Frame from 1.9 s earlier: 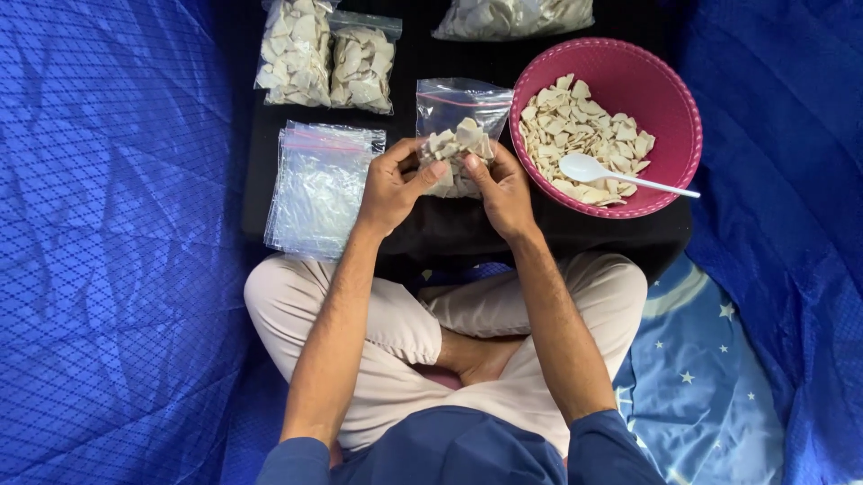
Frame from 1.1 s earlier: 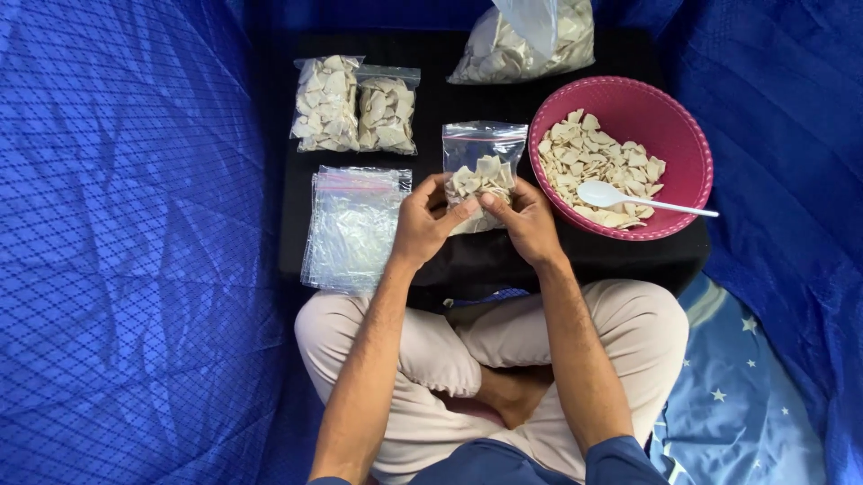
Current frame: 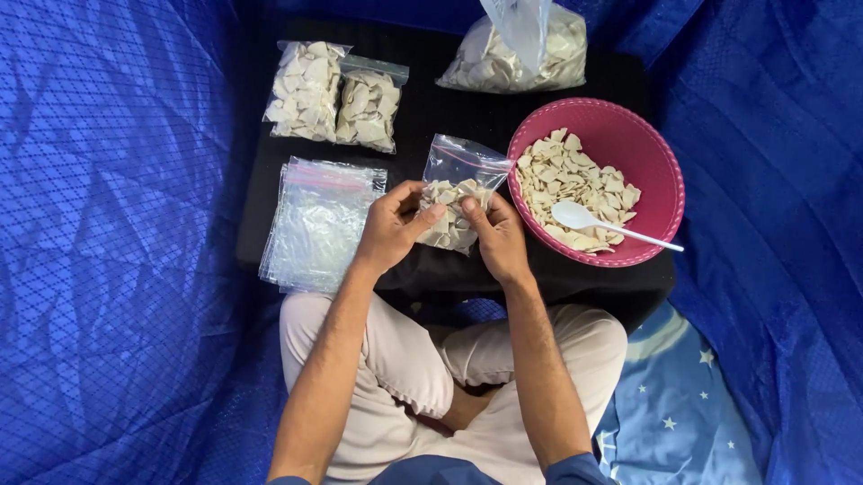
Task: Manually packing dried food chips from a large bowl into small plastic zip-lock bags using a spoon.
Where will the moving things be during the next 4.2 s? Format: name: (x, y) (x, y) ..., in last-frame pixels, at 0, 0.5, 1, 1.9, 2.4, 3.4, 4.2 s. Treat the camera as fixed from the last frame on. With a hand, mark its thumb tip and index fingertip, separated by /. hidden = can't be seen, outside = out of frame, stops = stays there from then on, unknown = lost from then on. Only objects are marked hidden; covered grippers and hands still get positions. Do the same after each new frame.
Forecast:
partly filled clear zip-lock bag of chips: (457, 197) (456, 193) (453, 189) (436, 190) (438, 195) (437, 198) (416, 168)
left hand: (444, 207)/(438, 192) (446, 216)/(436, 186) (448, 220)/(434, 188) (437, 207)/(432, 176) (438, 208)/(439, 183) (444, 230)/(435, 189) (431, 206)/(405, 160)
right hand: (467, 202)/(462, 203) (451, 214)/(455, 201) (461, 203)/(462, 188) (451, 215)/(459, 183) (452, 216)/(456, 190) (461, 210)/(466, 183) (443, 223)/(454, 196)

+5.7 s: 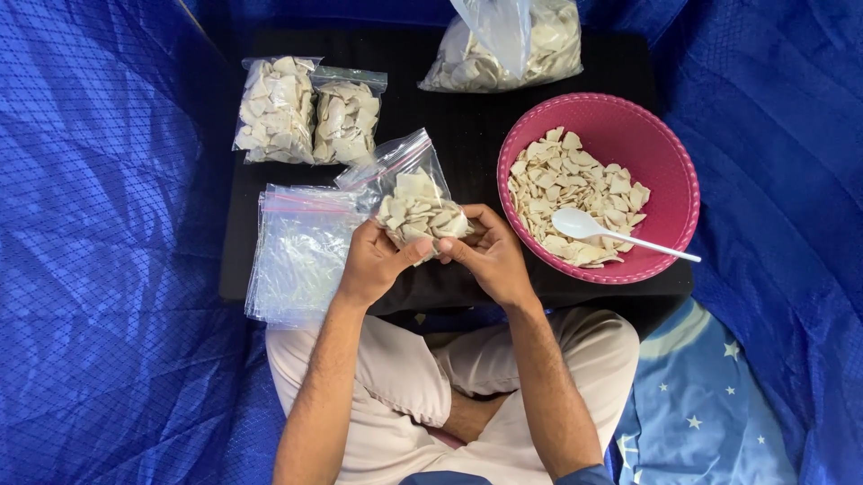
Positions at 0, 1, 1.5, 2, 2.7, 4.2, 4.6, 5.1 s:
partly filled clear zip-lock bag of chips: (409, 198) (405, 218) (399, 209) (405, 208) (415, 202) (411, 235) (411, 237) (406, 229)
left hand: (431, 249)/(419, 205) (420, 247)/(417, 217) (421, 238)/(400, 198) (390, 222)/(405, 198) (427, 248)/(414, 207) (418, 250)/(414, 227) stops
right hand: (440, 243)/(447, 217) (438, 243)/(439, 222) (441, 242)/(444, 219) (448, 234)/(444, 222) (444, 241)/(448, 207) (423, 262)/(425, 232) (424, 260)/(426, 234) (422, 274)/(426, 230)

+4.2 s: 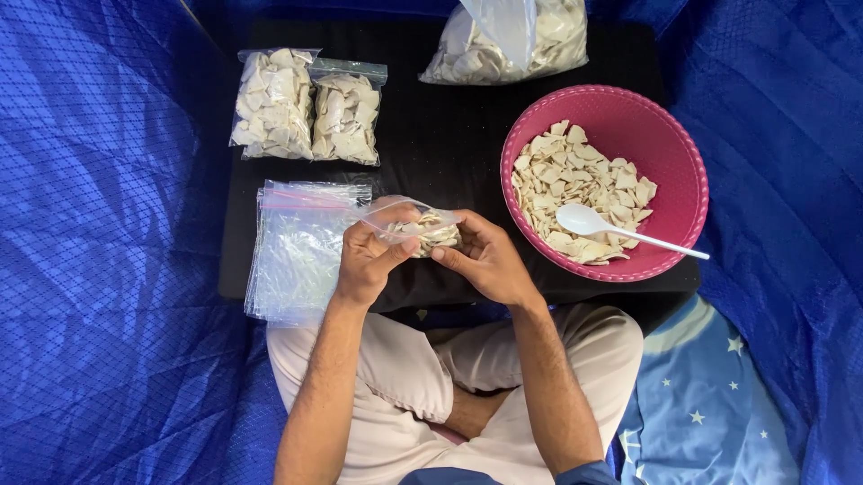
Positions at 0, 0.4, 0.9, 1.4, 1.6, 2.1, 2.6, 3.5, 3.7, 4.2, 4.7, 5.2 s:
partly filled clear zip-lock bag of chips: (414, 228) (414, 229) (409, 221) (403, 207) (389, 198) (407, 198) (409, 197) (420, 209) (421, 211) (433, 225) (438, 218) (446, 223)
left hand: (421, 243)/(417, 219) (423, 245)/(415, 216) (425, 243)/(419, 213) (428, 244)/(414, 205) (401, 219)/(396, 192) (426, 242)/(409, 192) (415, 233)/(395, 186) (442, 260)/(427, 207) (432, 260)/(421, 219) (430, 235)/(424, 190) (467, 259)/(446, 197) (477, 301)/(467, 219)
right hand: (426, 254)/(428, 224) (427, 252)/(429, 226) (425, 267)/(429, 222) (438, 246)/(443, 203) (433, 257)/(444, 202) (452, 229)/(451, 226) (456, 230)/(454, 216) (445, 243)/(451, 209) (447, 239)/(454, 204) (506, 200)/(471, 174) (465, 295)/(504, 235) (647, 239)/(651, 220)

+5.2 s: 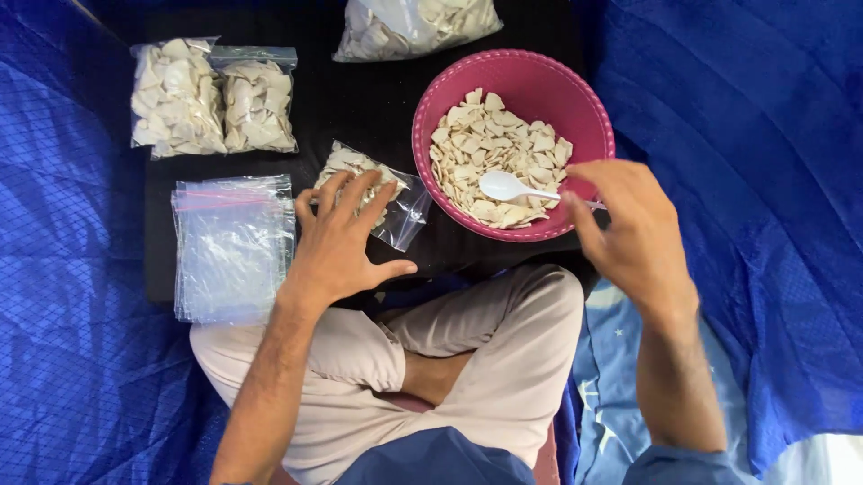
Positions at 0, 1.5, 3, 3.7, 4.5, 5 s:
partly filled clear zip-lock bag of chips: (372, 193) (397, 228) (380, 211) (376, 205) (378, 207) (374, 212)
white plastic spoon: (537, 193) (584, 192) (525, 194) (469, 244) (519, 182) (533, 198)
left hand: (416, 269)/(394, 185) (406, 282)/(419, 193) (440, 243)/(418, 248) (402, 232)/(394, 245) (404, 261)/(417, 256) (396, 257)/(411, 229)
right hand: (568, 189)/(569, 169) (600, 195)/(611, 200) (536, 195)/(533, 192) (480, 240)/(489, 242) (529, 183)/(537, 179) (554, 200)/(548, 193)

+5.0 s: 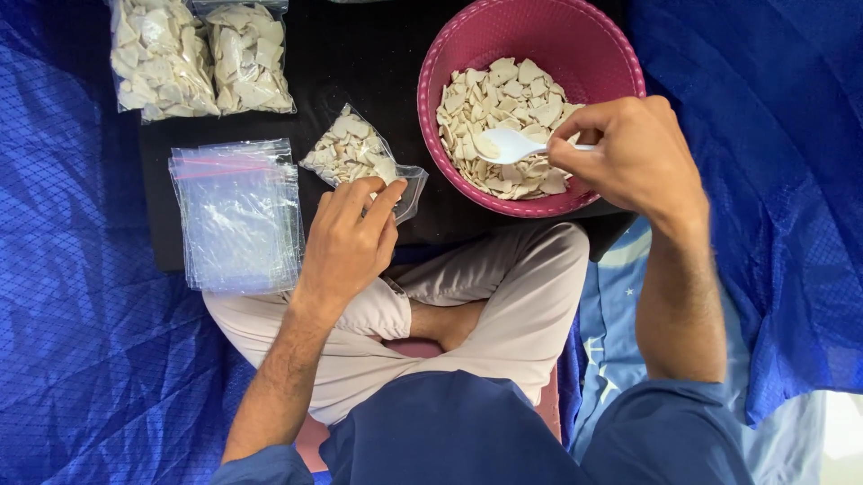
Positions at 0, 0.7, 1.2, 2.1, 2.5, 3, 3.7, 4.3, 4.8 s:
white plastic spoon: (541, 147) (503, 184) (528, 135) (524, 175) (445, 195) (529, 133) (506, 132) (510, 191) (460, 202)
left hand: (387, 212)/(401, 182) (380, 214)/(397, 191) (378, 215)/(393, 185) (374, 213)/(381, 170) (372, 207)/(382, 176) (389, 220)/(396, 188) (390, 221)/(399, 195) (386, 221)/(393, 183) (390, 220)/(393, 183)
right hand: (564, 150)/(558, 141) (514, 184)/(532, 179) (532, 137)/(549, 128) (551, 177)/(545, 169) (449, 190)/(472, 192) (545, 136)/(565, 125) (521, 137)/(528, 129) (536, 191)/(532, 182) (462, 202)/(489, 200)

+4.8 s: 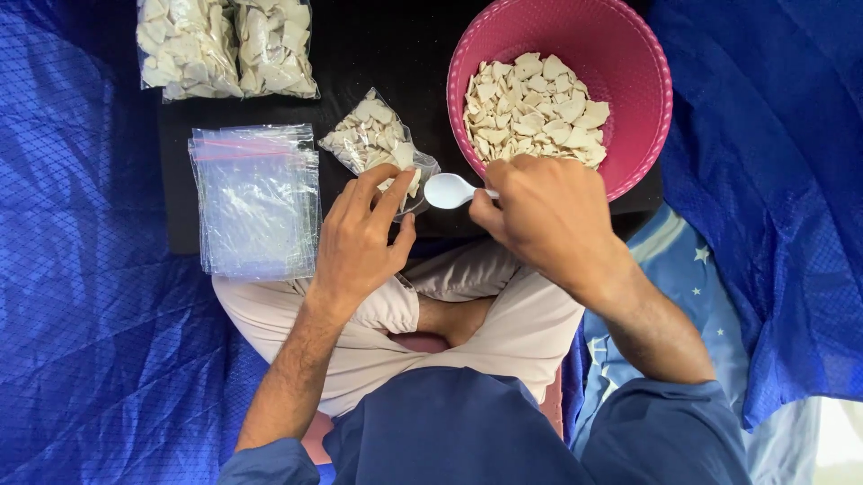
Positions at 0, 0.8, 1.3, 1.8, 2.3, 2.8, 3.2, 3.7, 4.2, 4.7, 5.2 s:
partly filled clear zip-lock bag of chips: (378, 145) (391, 148) (389, 153) (391, 157) (387, 155) (375, 150) (376, 152) (380, 150) stops
white plastic spoon: (479, 194) (641, 123) (652, 153) (612, 122) (571, 129) (520, 199) (478, 185) (616, 122) (599, 141) (572, 136) (550, 131)
left hand: (406, 210)/(412, 172) (413, 223)/(422, 216) (416, 219)/(425, 214) (415, 218)/(425, 210) (404, 213)/(415, 205) (392, 202)/(403, 180) (390, 195)/(399, 170) (405, 211)/(420, 193) (411, 200)/(426, 196) (405, 211)/(420, 191) (403, 208)/(416, 190)
right hand: (481, 194)/(507, 193) (640, 128)/(671, 110) (661, 160)/(684, 142) (627, 126)/(635, 116) (590, 131)/(592, 123) (543, 202)/(543, 197) (488, 185)/(511, 186) (626, 130)/(643, 122) (605, 141)/(622, 149) (587, 145)/(597, 133) (566, 136)/(572, 131)

